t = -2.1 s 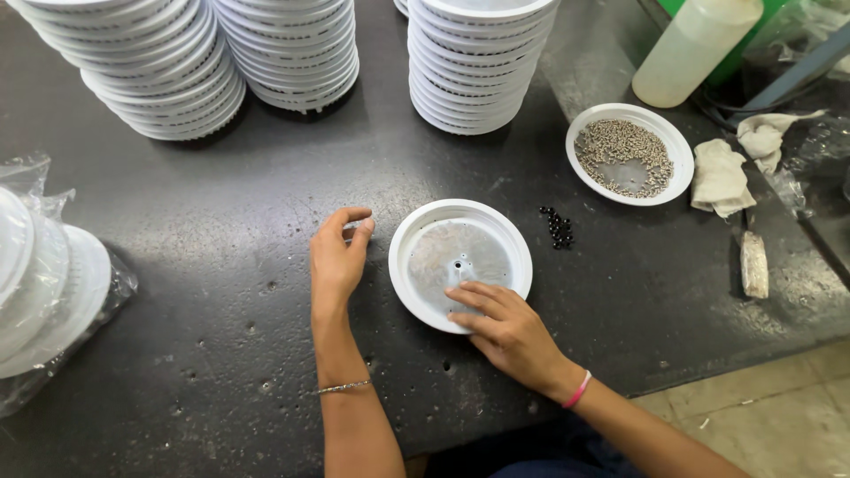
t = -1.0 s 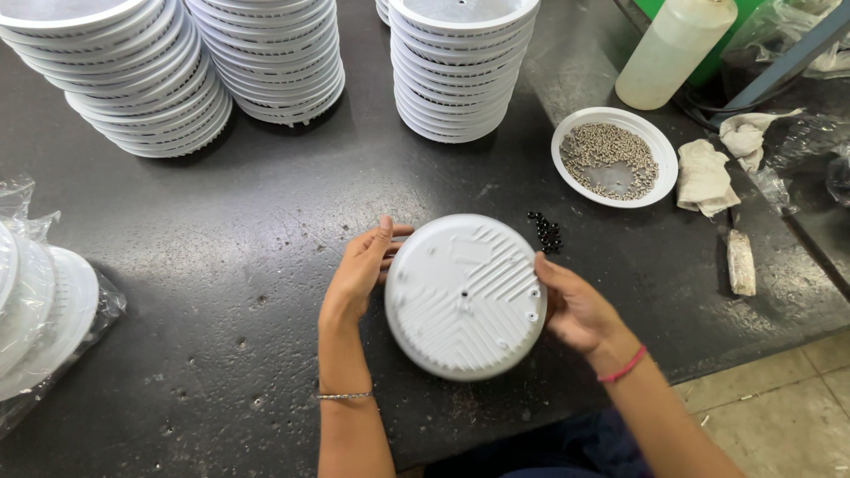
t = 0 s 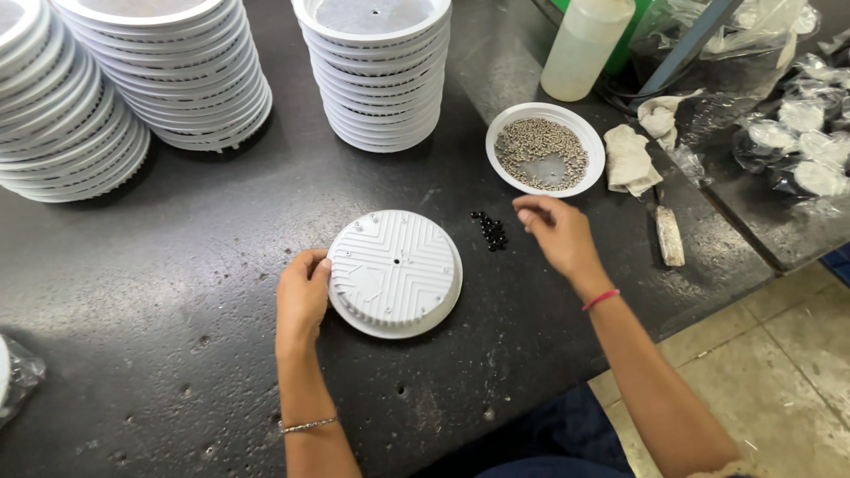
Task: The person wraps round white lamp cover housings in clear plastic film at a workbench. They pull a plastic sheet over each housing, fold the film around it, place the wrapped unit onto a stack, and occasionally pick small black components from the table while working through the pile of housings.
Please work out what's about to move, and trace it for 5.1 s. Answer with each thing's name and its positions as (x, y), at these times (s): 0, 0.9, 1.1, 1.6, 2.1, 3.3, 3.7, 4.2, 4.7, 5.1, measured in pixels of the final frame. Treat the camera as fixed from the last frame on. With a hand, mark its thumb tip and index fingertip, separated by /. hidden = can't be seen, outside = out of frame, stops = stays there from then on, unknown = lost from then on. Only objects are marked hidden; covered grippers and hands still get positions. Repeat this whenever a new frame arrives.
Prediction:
round white ribbed lamp housing: (394, 272) (407, 277) (408, 277) (409, 275) (409, 275) (404, 279) (407, 277) outside outside outside
small black grommet: hidden (459, 235) (408, 262) (404, 266) (404, 267) hidden (410, 265) hidden hidden hidden
left hand: (326, 263)/(330, 256) (337, 257)/(338, 250) (342, 255)/(342, 248) (342, 253)/(344, 248) (343, 253)/(342, 248) (339, 256)/(339, 250) (345, 262)/(359, 263) (365, 58)/(358, 37) (398, 19)/(409, 6) (456, 126)/(480, 82)
right hand: (521, 214)/(517, 204) (466, 239)/(463, 231) (420, 264)/(413, 255) (414, 269)/(408, 263) (415, 272)/(408, 265) (426, 266)/(406, 271) (460, 225)/(439, 207) (521, 159)/(514, 147) (531, 152)/(522, 144) (531, 152)/(522, 143)

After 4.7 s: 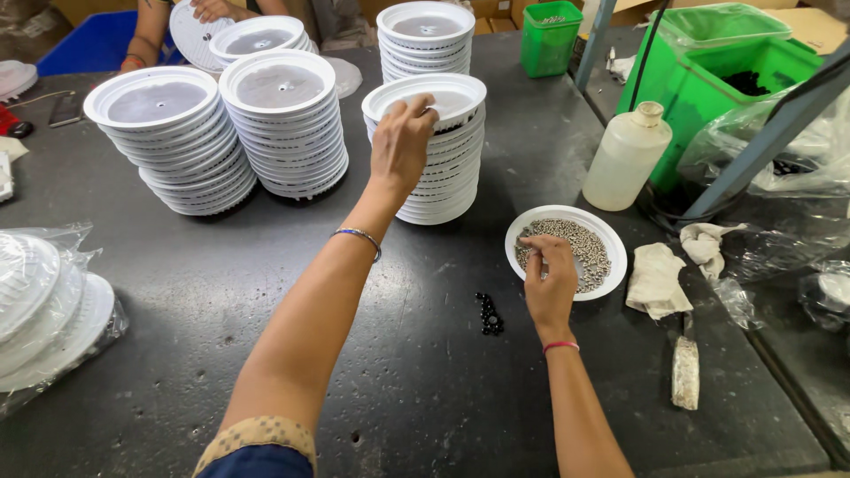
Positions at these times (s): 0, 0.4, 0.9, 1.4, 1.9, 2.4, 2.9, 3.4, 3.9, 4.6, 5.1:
round white ribbed lamp housing: (425, 104) (424, 105) (418, 96) (397, 88) stops
stack of white lamp housings: (433, 165) (433, 165) (422, 150) (401, 144) stops
round white ribbed lamp housing: (19, 281) (19, 281) (19, 281) (19, 281) (19, 281) (19, 281) outside (121, 270) (350, 319) (365, 338) (372, 330)
round white ribbed lamp housing: hidden hidden hidden hidden outside outside (10, 310) (137, 320) (316, 340) (348, 340) (349, 332)
clear plastic bag: (27, 279) (27, 279) (27, 279) (27, 279) (27, 279) (27, 279) (9, 268) (141, 272) (355, 331) (381, 337) (383, 326)
left hand: (425, 126)/(435, 117) (472, 214)/(499, 181) (444, 202)/(466, 172) (423, 216)/(433, 192) (336, 289)/(332, 263) (48, 293)/outside outside (34, 263)/(9, 242) (333, 273)/(315, 238) (347, 334)/(348, 318) (297, 325)/(295, 326)
right hand: (534, 250)/(525, 241) (534, 250)/(524, 240) (547, 255)/(536, 242) (548, 249)/(536, 240) (538, 254)/(528, 249) (529, 258)/(516, 257) (522, 259)/(510, 259) (508, 267)/(497, 260) (366, 334)/(372, 287) (370, 347)/(368, 333) (452, 328)/(450, 327)

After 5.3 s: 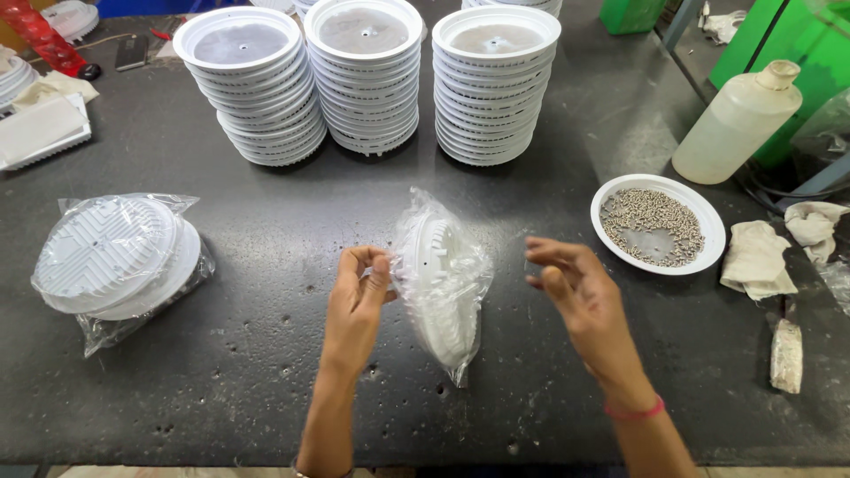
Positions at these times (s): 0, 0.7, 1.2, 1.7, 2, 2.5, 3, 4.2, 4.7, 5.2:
round white ribbed lamp housing: (452, 285) (463, 290) (430, 315) (445, 314) (445, 313) (464, 296) (477, 272) (500, 263) (473, 278) (466, 281)
round white ribbed lamp housing: (421, 285) (430, 289) (428, 336) (443, 331) (446, 328) (466, 309) (483, 284) (508, 271) (481, 286) (468, 292)
clear plastic bag: (442, 285) (470, 286) (437, 314) (464, 323) (460, 319) (397, 299) (367, 316) hidden hidden hidden
left hand: (387, 261)/(389, 256) (408, 219)/(411, 221) (474, 246)/(468, 248) (400, 235)/(396, 229) (383, 242)/(382, 265) (319, 252)/(330, 246) (361, 341)/(336, 295) outside outside (413, 246)/(417, 240)
right hand: (547, 273)/(536, 255) (565, 253)/(581, 224) (497, 331)/(468, 323) (532, 318)/(526, 302) (511, 301)/(506, 304) (534, 294)/(528, 304) (549, 278)/(545, 289) (569, 278)/(564, 282) (551, 297)/(548, 299) (540, 297)/(536, 288)

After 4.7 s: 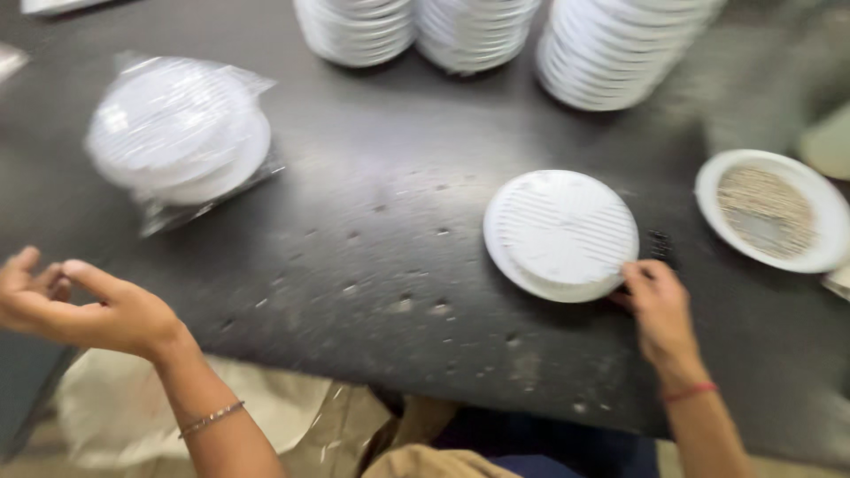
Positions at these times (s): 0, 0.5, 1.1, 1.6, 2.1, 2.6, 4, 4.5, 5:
round white ribbed lamp housing: (562, 232) (555, 235) (560, 261) stops
round white ribbed lamp housing: (560, 243) (552, 245) (556, 269) (560, 267) stops
small black grommet: hidden hidden hidden (648, 240) (586, 246) (574, 250) stops
left hand: (68, 274)/(31, 255) (490, 186)/(493, 181) (509, 209)/(518, 198) (513, 207)/(521, 199) (517, 205)/(523, 199) stops
right hand: (629, 268)/(621, 270) (623, 266)/(615, 256) (667, 276)/(662, 265) (648, 240)/(654, 237) (597, 256)/(597, 243) (581, 254)/(580, 245) stops

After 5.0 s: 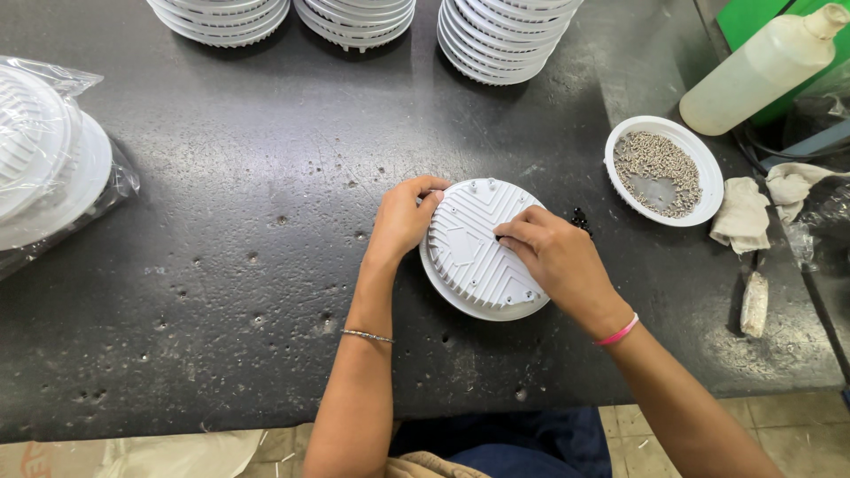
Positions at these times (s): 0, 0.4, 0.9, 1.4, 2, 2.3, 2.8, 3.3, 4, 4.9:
round white ribbed lamp housing: (487, 246) (488, 246) (484, 247) (485, 248) (477, 243) (446, 224) (399, 221) (327, 86) (327, 106) (327, 106)
round white ribbed lamp housing: (486, 256) (485, 257) (485, 253) (487, 249) (483, 255) (468, 238) (468, 238) (468, 238) (468, 238) (491, 212)
small black grommet: (498, 236) (499, 238) hidden hidden hidden (450, 215) (402, 210) (377, 175) (329, 111) (329, 111)
left hand: (438, 193)/(443, 185) (437, 195)/(444, 187) (438, 196)/(445, 189) (437, 197)/(443, 188) (427, 191)/(432, 184) (381, 174)/(381, 176) (340, 172)/(355, 182) (330, 148)/(315, 132) (373, 164)/(373, 149) (391, 150)/(394, 143)
right hand: (502, 244)/(498, 233) (512, 243)/(501, 228) (519, 253)/(500, 239) (529, 257)/(500, 246) (525, 263)/(488, 236) (534, 251)/(538, 219) (520, 261)/(519, 236) (529, 292)/(535, 271) (530, 293)/(534, 267) (487, 263)/(483, 237)

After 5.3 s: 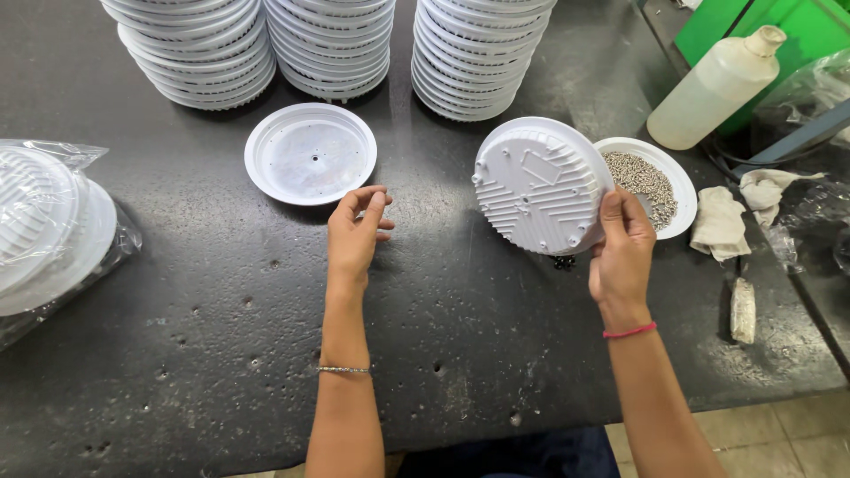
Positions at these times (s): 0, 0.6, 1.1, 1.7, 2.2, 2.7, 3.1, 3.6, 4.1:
round white ribbed lamp housing: (543, 186) (551, 187) (513, 258) (445, 246) (448, 250) (452, 248) stops
small black grommet: hidden hidden hidden hidden hidden (564, 229) (459, 238) stops
right hand: (614, 196)/(600, 187) (620, 200)/(602, 200) (558, 204)/(543, 210) (577, 212)/(572, 205) (563, 243)/(563, 237) (564, 226)/(566, 223) (466, 242)/(467, 233) (465, 242)/(466, 234) (477, 243)/(466, 230)

